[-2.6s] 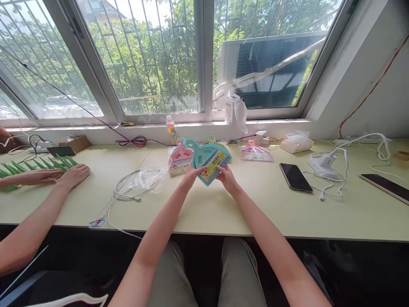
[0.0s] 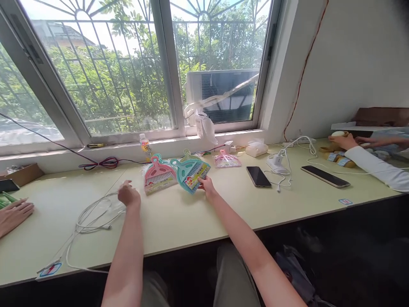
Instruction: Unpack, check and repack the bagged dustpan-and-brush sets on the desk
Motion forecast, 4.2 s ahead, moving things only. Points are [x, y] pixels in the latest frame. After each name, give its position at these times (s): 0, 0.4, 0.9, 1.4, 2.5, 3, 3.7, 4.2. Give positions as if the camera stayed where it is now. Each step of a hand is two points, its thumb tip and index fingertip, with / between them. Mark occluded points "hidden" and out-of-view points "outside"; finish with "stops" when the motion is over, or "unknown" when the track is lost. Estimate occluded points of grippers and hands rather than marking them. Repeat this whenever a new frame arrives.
teal dustpan-and-brush set: [191, 172] [200, 165] [199, 166] [190, 174] [190, 177] [192, 171] [183, 180] [188, 172]
clear plastic bag: [129, 183] [162, 169] [155, 172] [135, 194] [159, 178] [162, 171] [168, 175] [177, 163]
left hand: [130, 185]/[133, 181] [161, 175]/[168, 175] [154, 173]/[159, 171] [149, 182]/[148, 175] [167, 181]/[173, 172] [174, 176]/[176, 166] [183, 178]/[184, 167] [171, 170]/[179, 167]
right hand: [197, 177]/[198, 177] [204, 171]/[205, 170] [204, 172]/[205, 171] [196, 178]/[197, 176] [196, 180]/[197, 177] [195, 174]/[197, 173] [186, 182]/[190, 179] [192, 175]/[195, 175]

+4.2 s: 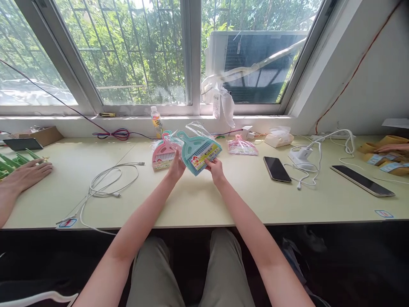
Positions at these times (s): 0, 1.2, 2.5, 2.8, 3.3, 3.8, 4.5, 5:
teal dustpan-and-brush set: [199, 153] [203, 149] [201, 154] [200, 152] [188, 158] [188, 159] [186, 165] [184, 167]
clear plastic bag: [189, 142] [193, 143] [190, 151] [192, 150] [178, 157] [177, 159] [173, 165] [173, 166]
left hand: [181, 149]/[189, 147] [198, 158]/[184, 145] [195, 166]/[198, 164] [196, 165]/[202, 159] [192, 164]/[199, 156] [191, 164]/[195, 154] [186, 160]/[192, 153] [187, 163]/[192, 159]
right hand: [203, 158]/[206, 158] [205, 158]/[208, 158] [203, 162]/[205, 160] [202, 163]/[204, 160] [190, 168]/[193, 165] [191, 168]/[193, 165] [191, 172]/[191, 168] [192, 171]/[191, 167]

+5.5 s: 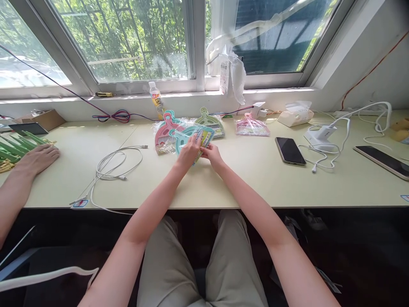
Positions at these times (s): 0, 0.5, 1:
teal dustpan-and-brush set: [193, 141] [211, 130] [215, 131]
clear plastic bag: [187, 141] [209, 129] [212, 130]
left hand: [194, 148]/[202, 139] [201, 151]/[214, 141] [208, 149]/[212, 142]
right hand: [199, 148]/[200, 144] [213, 139]/[216, 138] [219, 140]/[221, 138]

